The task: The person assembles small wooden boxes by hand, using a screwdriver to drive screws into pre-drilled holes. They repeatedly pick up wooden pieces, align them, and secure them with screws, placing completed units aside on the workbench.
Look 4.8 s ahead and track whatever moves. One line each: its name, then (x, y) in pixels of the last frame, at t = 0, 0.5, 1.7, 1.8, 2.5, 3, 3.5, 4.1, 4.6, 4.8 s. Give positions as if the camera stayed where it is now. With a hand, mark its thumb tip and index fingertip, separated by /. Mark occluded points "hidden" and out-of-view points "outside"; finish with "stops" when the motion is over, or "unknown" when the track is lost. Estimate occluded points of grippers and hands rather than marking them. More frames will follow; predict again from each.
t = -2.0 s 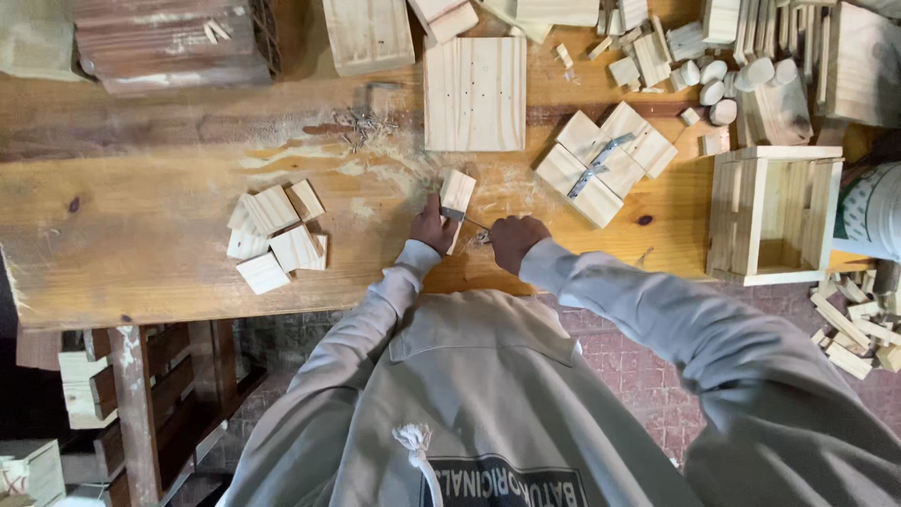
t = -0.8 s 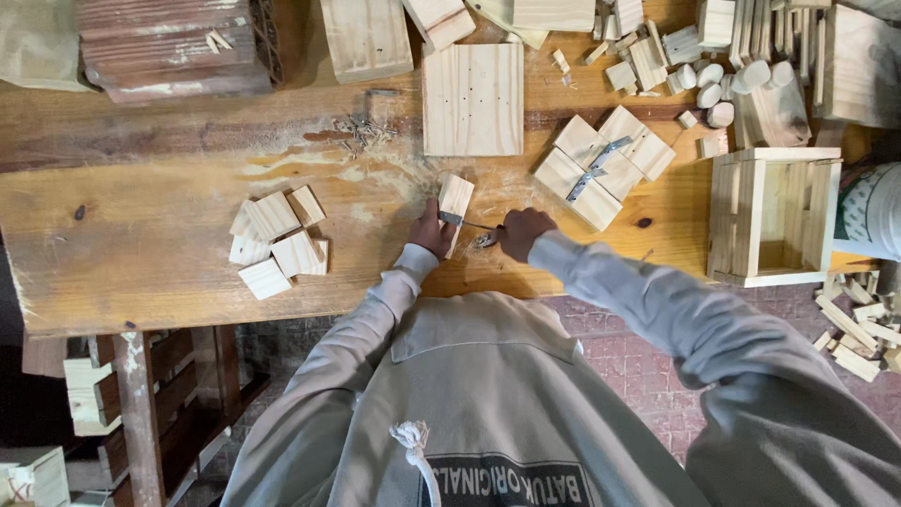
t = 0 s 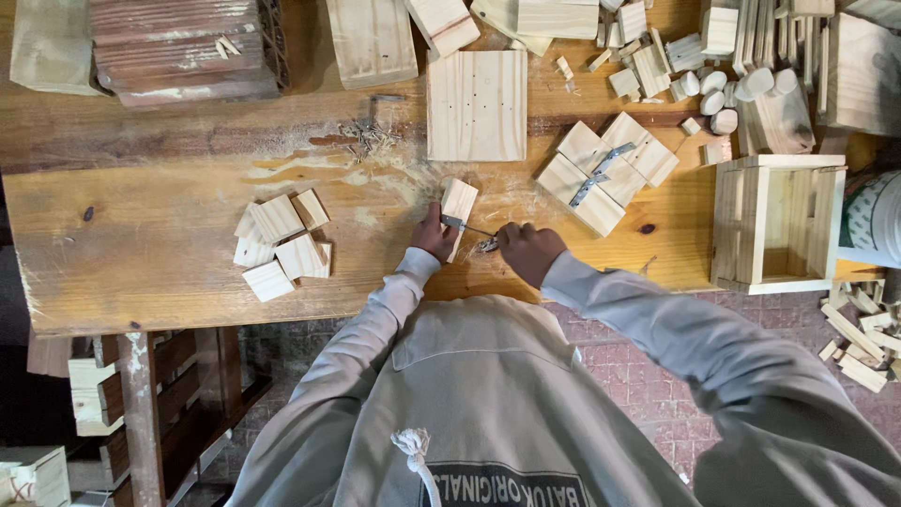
black and yellow screwdriver: (500, 238) (505, 239) (504, 233) (507, 235) (532, 198) (519, 198) (515, 198) (504, 203) (496, 208) (490, 212)
small pine block with attached metal strip: (456, 217) (455, 215) (458, 214) (459, 214) (451, 199) (467, 217) (503, 226) (562, 218) (559, 215) (558, 209)
left hand: (455, 224)/(444, 216) (459, 225)/(445, 217) (459, 223)/(446, 217) (459, 224)/(447, 217) (459, 218)/(432, 192) (474, 237)/(448, 210) (512, 252)/(492, 205) (508, 218)/(512, 195) (467, 195)/(471, 189) (475, 191)/(475, 189)
right hand: (511, 239)/(508, 230) (503, 239)/(511, 257) (512, 231)/(522, 244) (508, 233)/(512, 249) (532, 210)/(545, 211) (527, 216)/(534, 200) (503, 251)/(505, 211) (556, 248)/(586, 216) (548, 243)/(577, 210) (549, 236)/(582, 204)

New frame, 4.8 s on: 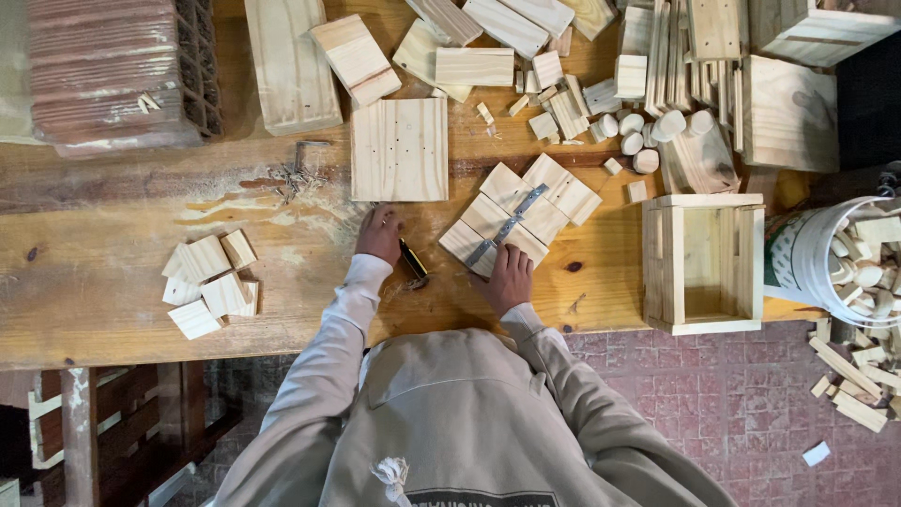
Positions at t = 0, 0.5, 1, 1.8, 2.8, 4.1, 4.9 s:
black and yellow screwdriver: (405, 252) (396, 232) stops
small pine block with attached metal strip: (474, 249) (480, 231) (484, 223) stops
small pine block with drilled holes: (563, 189) (563, 189) (578, 171) (537, 216) (364, 251) stops
small flat metal bracket: hidden hidden hidden hidden hidden (364, 217) (367, 253)
left hand: (401, 231)/(399, 229) (472, 254)/(465, 247) (477, 240)/(466, 236) (461, 232)/(457, 234) (337, 256)/(324, 234) (353, 232)/(354, 240) (361, 274)/(355, 265)
right hand: (469, 275)/(498, 244) (485, 250)/(514, 227) (557, 185)/(590, 153) (555, 219)/(563, 203) (381, 277)/(386, 235) (373, 237)/(379, 216) (366, 238)/(367, 235)

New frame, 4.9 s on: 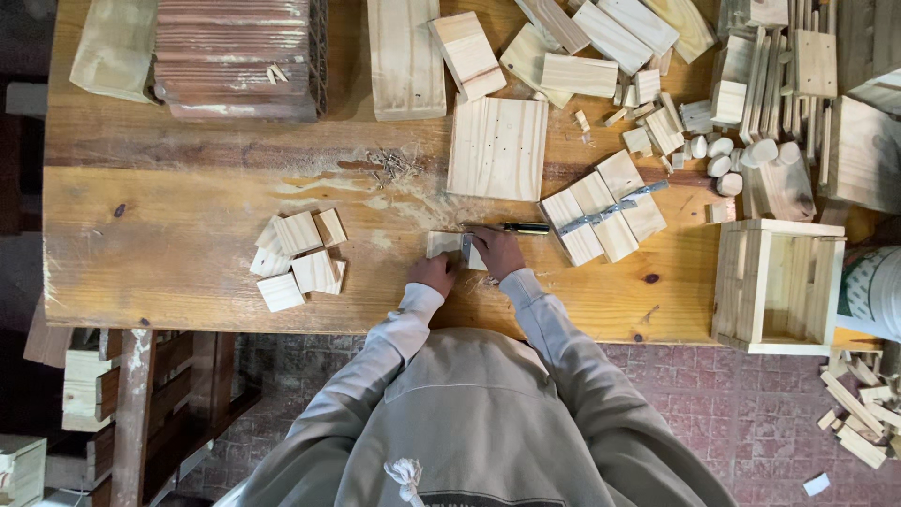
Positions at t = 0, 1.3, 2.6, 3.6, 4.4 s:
left hand: (456, 267)/(446, 258) (456, 268)/(447, 262) (454, 267)/(444, 267) (456, 266)/(445, 265) (403, 196)/(397, 198)
right hand: (472, 233)/(470, 230) (471, 230)/(466, 225) (472, 230)/(470, 229) (469, 231)/(472, 235) (492, 246)/(501, 243)

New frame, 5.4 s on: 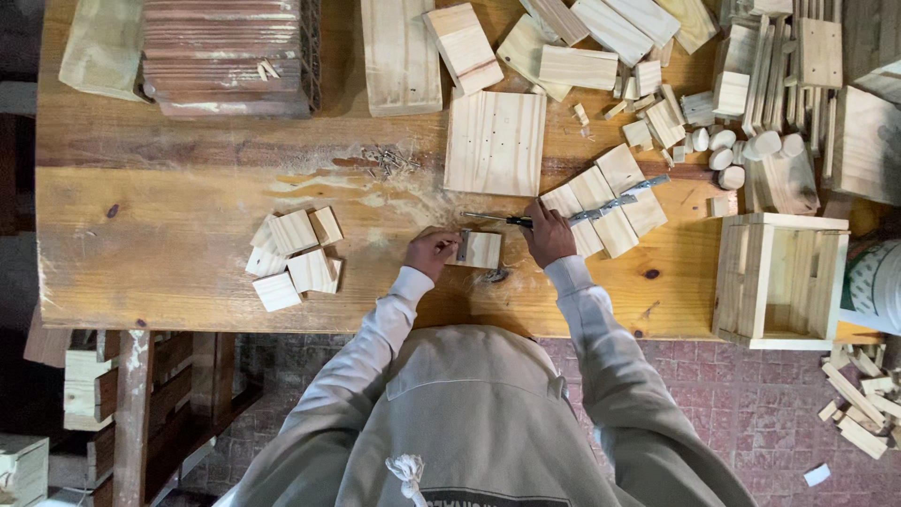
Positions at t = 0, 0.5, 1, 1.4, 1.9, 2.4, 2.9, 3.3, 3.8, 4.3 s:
black and yellow screwdriver: (510, 220) (523, 221) (534, 222) (496, 230) (485, 231) (468, 233) (466, 236) (465, 234) hidden hidden
right hand: (522, 229)/(527, 216) (533, 232)/(541, 220) (553, 231)/(556, 217) (514, 232)/(509, 218) (505, 224)/(498, 221) (473, 241)/(472, 225) (474, 239)/(475, 239) (480, 236)/(487, 245) (470, 237)/(472, 230) (474, 237)/(477, 232)

